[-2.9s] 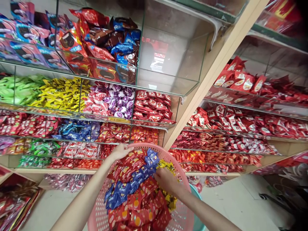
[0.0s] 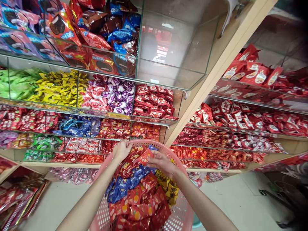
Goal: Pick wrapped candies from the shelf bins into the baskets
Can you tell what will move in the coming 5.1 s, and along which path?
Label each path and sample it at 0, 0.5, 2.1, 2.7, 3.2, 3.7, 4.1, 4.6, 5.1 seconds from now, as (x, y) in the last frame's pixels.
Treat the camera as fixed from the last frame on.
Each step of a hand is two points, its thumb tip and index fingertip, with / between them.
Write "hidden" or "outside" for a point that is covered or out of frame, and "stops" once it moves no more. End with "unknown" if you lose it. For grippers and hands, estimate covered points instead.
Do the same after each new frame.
red dotted candy packet: hidden hidden hidden hidden hidden hidden (149, 136) (146, 185) hidden
right hand: (149, 160)/(148, 155) (153, 156)/(151, 153) (152, 197)/(146, 181) unknown

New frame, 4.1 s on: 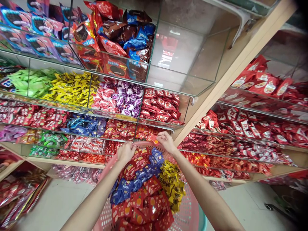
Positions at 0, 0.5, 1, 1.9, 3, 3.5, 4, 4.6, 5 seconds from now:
red dotted candy packet: (154, 139) (150, 188) hidden hidden hidden hidden hidden hidden hidden
red dotted candy packet: hidden hidden hidden hidden hidden hidden hidden (155, 136) (151, 145)
right hand: (156, 137)/(158, 136) (156, 192)/(152, 184) (160, 225)/(153, 223) (164, 220)/(164, 216) (152, 138)/(154, 138) unknown

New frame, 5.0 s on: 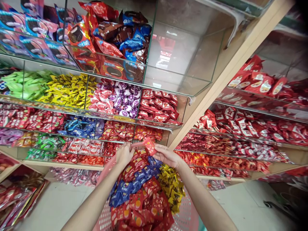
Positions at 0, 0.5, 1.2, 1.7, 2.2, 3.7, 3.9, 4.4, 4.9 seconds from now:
red dotted candy packet: (150, 146) (155, 161) (147, 190) (153, 190) (154, 190) hidden hidden hidden hidden
right hand: (155, 148)/(153, 145) (162, 165)/(154, 150) (153, 208)/(143, 179) (157, 206)/(151, 183) (156, 189)/(158, 189) (149, 208)/(149, 198) (162, 196)/(158, 197) (161, 191)/(165, 194) (161, 189)/(163, 193)

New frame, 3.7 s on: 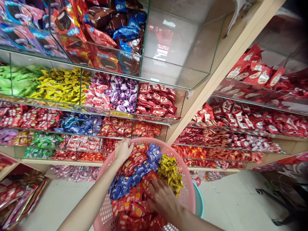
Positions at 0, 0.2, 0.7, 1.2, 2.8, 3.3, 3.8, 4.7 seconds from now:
right hand: (149, 199)/(148, 190) (161, 187)/(157, 189) (160, 183)/(164, 186) (160, 182)/(162, 185) (150, 136)/(152, 136) (149, 134)/(150, 134) (149, 136)/(150, 135) (159, 200)/(163, 196)

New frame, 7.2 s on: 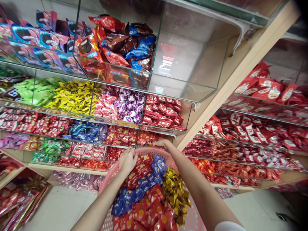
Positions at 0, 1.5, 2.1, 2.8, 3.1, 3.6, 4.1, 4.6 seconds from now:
right hand: (151, 141)/(152, 142) (154, 204)/(148, 185) (149, 138)/(148, 139) unknown

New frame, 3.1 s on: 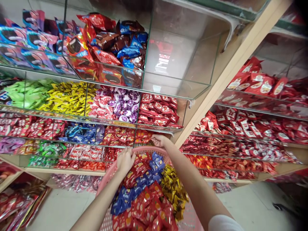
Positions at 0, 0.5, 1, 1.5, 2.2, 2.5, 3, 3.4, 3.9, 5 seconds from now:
pink plastic basket: (148, 200) (146, 204) (148, 202) (147, 198) (147, 198) (148, 201) (147, 205) (147, 205) (148, 206) (148, 202)
red dotted candy packet: hidden hidden hidden hidden (144, 140) (146, 144) (143, 163) (143, 203) (141, 207) hidden
right hand: (150, 134)/(149, 135) (165, 186)/(167, 189) (161, 180)/(172, 188) (146, 140)/(146, 142) (143, 136)/(144, 138) (152, 142)/(152, 144) (150, 165)/(153, 164) (150, 201)/(151, 191) (147, 217)/(146, 212) (146, 158)/(148, 162)

